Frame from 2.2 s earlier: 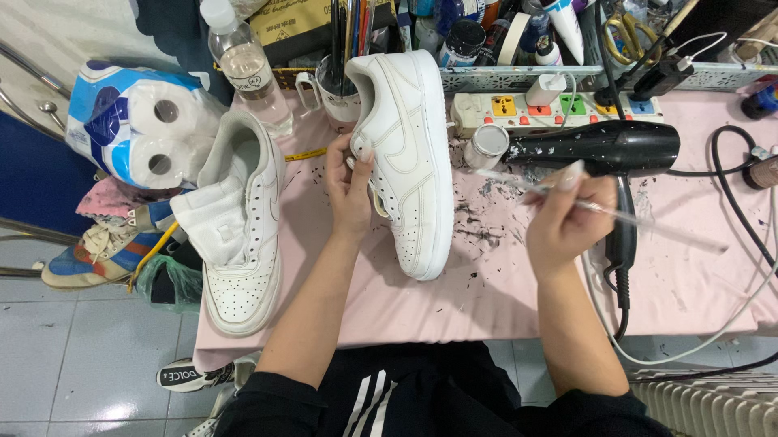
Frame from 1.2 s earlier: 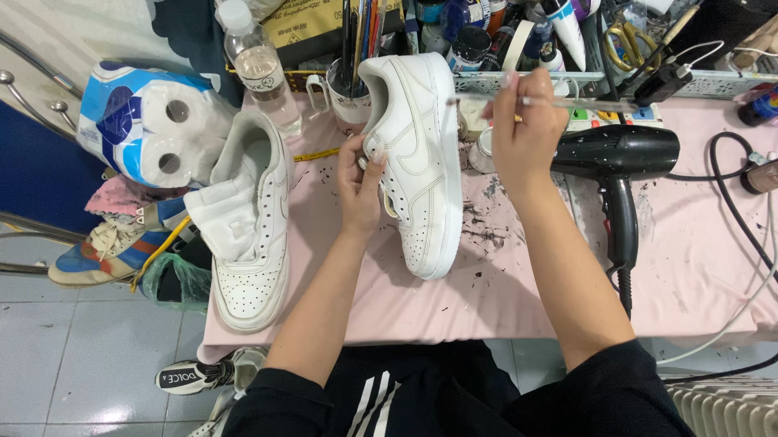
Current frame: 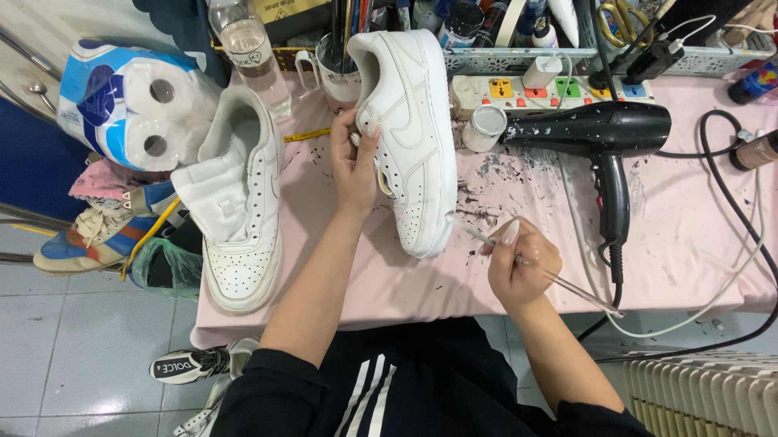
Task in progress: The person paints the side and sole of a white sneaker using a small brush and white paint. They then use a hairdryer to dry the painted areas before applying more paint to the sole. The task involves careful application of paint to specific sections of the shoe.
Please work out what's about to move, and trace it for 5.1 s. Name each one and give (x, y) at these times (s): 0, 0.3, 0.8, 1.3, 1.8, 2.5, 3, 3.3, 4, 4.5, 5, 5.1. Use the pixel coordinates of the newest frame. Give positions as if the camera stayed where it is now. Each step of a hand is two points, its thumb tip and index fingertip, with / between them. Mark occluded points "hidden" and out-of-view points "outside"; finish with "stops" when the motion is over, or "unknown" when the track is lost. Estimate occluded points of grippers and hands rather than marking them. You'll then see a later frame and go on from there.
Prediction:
thin paintbrush: (532, 265) (564, 238) (541, 254) (544, 227) (548, 256) (540, 110) (570, 99) (536, 111) (585, 105) (592, 229) (569, 208) (574, 225)
left hand: (373, 128)/(369, 115) (373, 129)/(370, 116) (383, 127)/(375, 114) (387, 128)/(376, 113) stops
right hand: (507, 227)/(511, 250) (537, 199)/(531, 215) (512, 214)/(512, 232) (517, 190)/(518, 207) (516, 231)/(518, 254) (503, 91)/(518, 103) (544, 82)/(548, 110) (513, 96)/(523, 118) (592, 76)/(583, 100) (559, 207)/(559, 228) (523, 185)/(528, 212) (526, 199)/(532, 223)

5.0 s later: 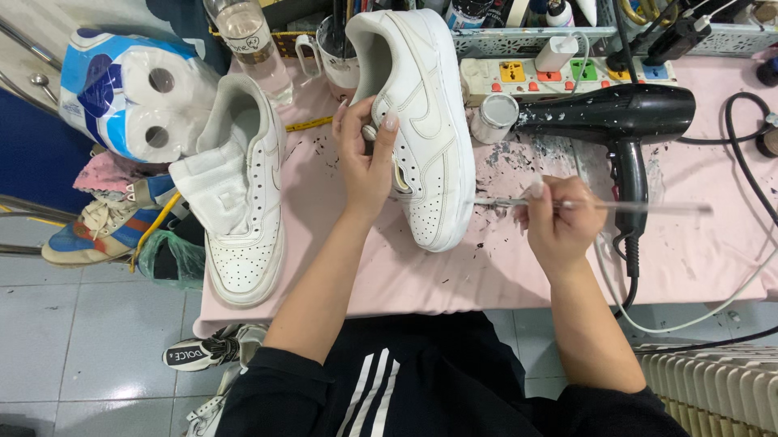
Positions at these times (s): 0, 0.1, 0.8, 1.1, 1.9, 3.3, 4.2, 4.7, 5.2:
white sneaker: (422, 129) (421, 129) (425, 126) (425, 127) (428, 126) (435, 126) stops
thin paintbrush: (590, 204) (595, 223) (558, 283) (556, 271) (588, 216) (587, 232) (575, 154) (591, 39) (591, 81)
left hand: (396, 119)/(386, 104) (396, 120)/(386, 104) (398, 119)/(387, 104) (397, 120)/(387, 104) (403, 121)/(393, 105) (408, 128)/(398, 110) (412, 132)/(403, 115) (413, 133)/(403, 115) (409, 127)/(400, 109)
right hand: (540, 179)/(545, 208) (542, 194)/(548, 220) (528, 245)/(528, 259) (522, 241)/(527, 267) (542, 183)/(545, 209) (537, 194)/(546, 228) (556, 111)/(561, 157) (554, 6)/(549, 51) (552, 37)/(539, 74)

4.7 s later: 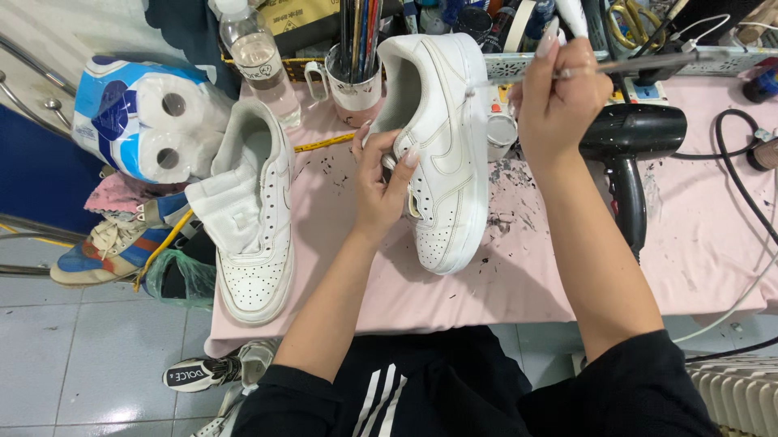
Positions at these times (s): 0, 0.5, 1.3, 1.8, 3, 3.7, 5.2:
white sneaker: (442, 152) (440, 151) (436, 153) (428, 158) (420, 157) (409, 150) (410, 152)
thin paintbrush: (583, 70) (585, 108) (587, 213) (543, 325) (591, 250) (582, 248) (602, 238)
left hand: (417, 156)/(406, 139) (412, 150)/(403, 133) (407, 147)/(399, 130) (395, 141)/(388, 126) (380, 140)/(375, 122) (357, 135)/(357, 122) (356, 137)/(357, 122)
right hand: (548, 41)/(544, 80) (547, 68)/(536, 101) (556, 168)/(546, 189) (522, 283)/(523, 305) (606, 236)/(580, 243) (574, 242)/(566, 249) (575, 226)/(576, 238)

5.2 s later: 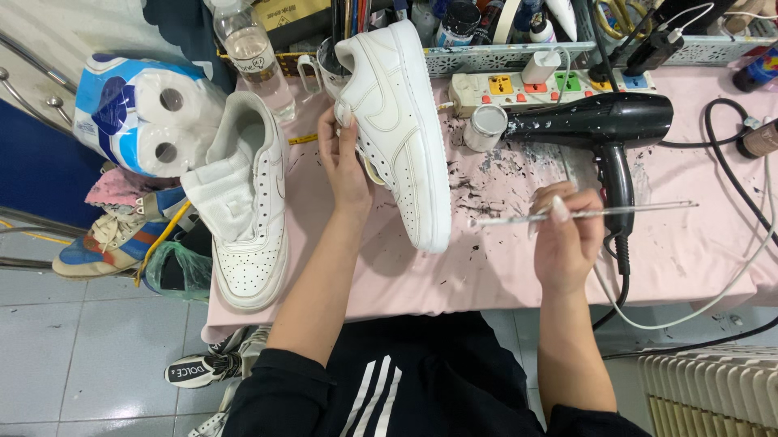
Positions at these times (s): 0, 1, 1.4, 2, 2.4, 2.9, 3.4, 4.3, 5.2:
thin paintbrush: (583, 214) (569, 221) (571, 218) (548, 278) (536, 258) (558, 268) (535, 300) (579, 248) (582, 253)
right hand: (557, 203)/(559, 214) (537, 210)/(543, 214) (539, 206)/(544, 209) (505, 247)/(515, 251) (499, 223)/(508, 230) (508, 247)/(516, 252) (498, 267)/(506, 272) (543, 232)/(553, 236) (539, 239)/(549, 241)

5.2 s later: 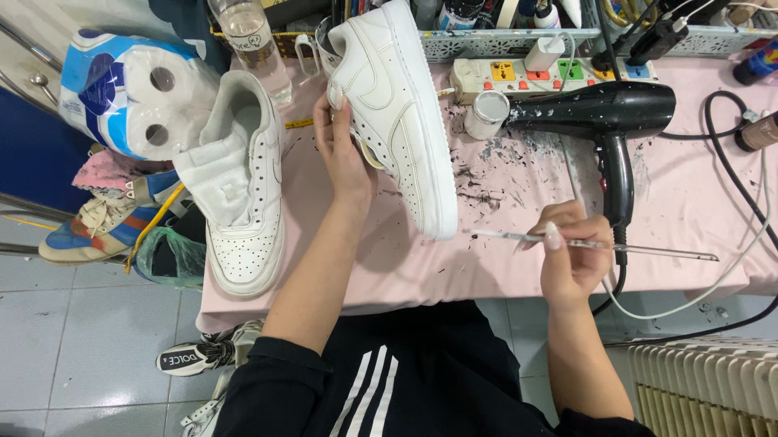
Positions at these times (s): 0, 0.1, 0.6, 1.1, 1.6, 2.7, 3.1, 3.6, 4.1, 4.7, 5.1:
white sneaker: (399, 119) (401, 118) (414, 121) (420, 129) (431, 131) (420, 130) (429, 139) stops
thin paintbrush: (588, 244) (572, 247) (592, 219) (566, 257) (587, 171) (550, 286) (600, 244) (643, 154) (617, 125) (602, 142) (562, 82)
left hand: (338, 104)/(342, 92) (340, 103)/(343, 92) (364, 105)/(360, 92) (379, 112)/(373, 97) (391, 119)/(386, 102) (373, 110)/(371, 98) (386, 119)/(385, 107) (397, 123)/(395, 108) (397, 122)/(395, 110) (394, 120)/(393, 108) (390, 118)/(390, 106)
right hand: (544, 229)/(555, 232) (537, 233)/(547, 237) (523, 207)/(536, 202) (506, 227)/(519, 227) (525, 165)/(537, 160) (500, 270)/(509, 269) (539, 225)/(552, 224) (595, 129)/(608, 137) (566, 101)/(574, 111) (530, 128)/(536, 133) (518, 59)/(527, 59)

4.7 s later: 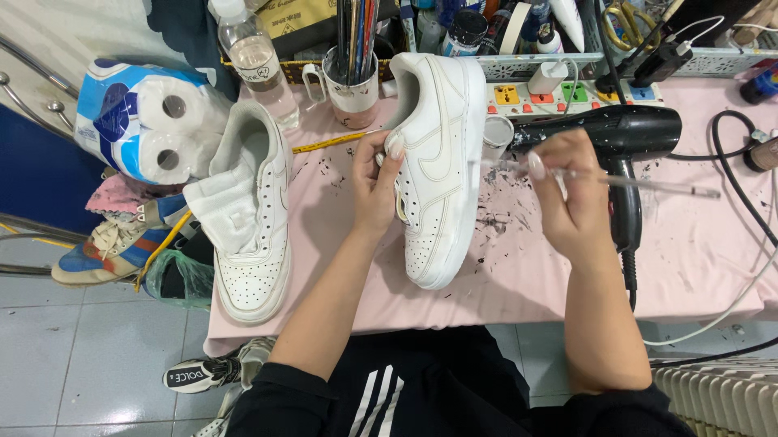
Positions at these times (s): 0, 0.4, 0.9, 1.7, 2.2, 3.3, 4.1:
thin paintbrush: (603, 178) (562, 119) (629, 119) (579, 136) (587, 107) (621, 144) (587, 170)
left hand: (399, 151)/(397, 138) (395, 150)/(395, 137) (400, 150)/(398, 139) (410, 154)/(407, 146) (406, 149)/(405, 142) (410, 156)/(407, 147) (413, 159)/(410, 150)
right hand: (532, 163)/(538, 168) (519, 97)/(528, 98) (553, 101)/(562, 113) (524, 115)/(532, 123) (545, 104)/(554, 112) (579, 115)/(584, 129) (527, 144)/(537, 162)

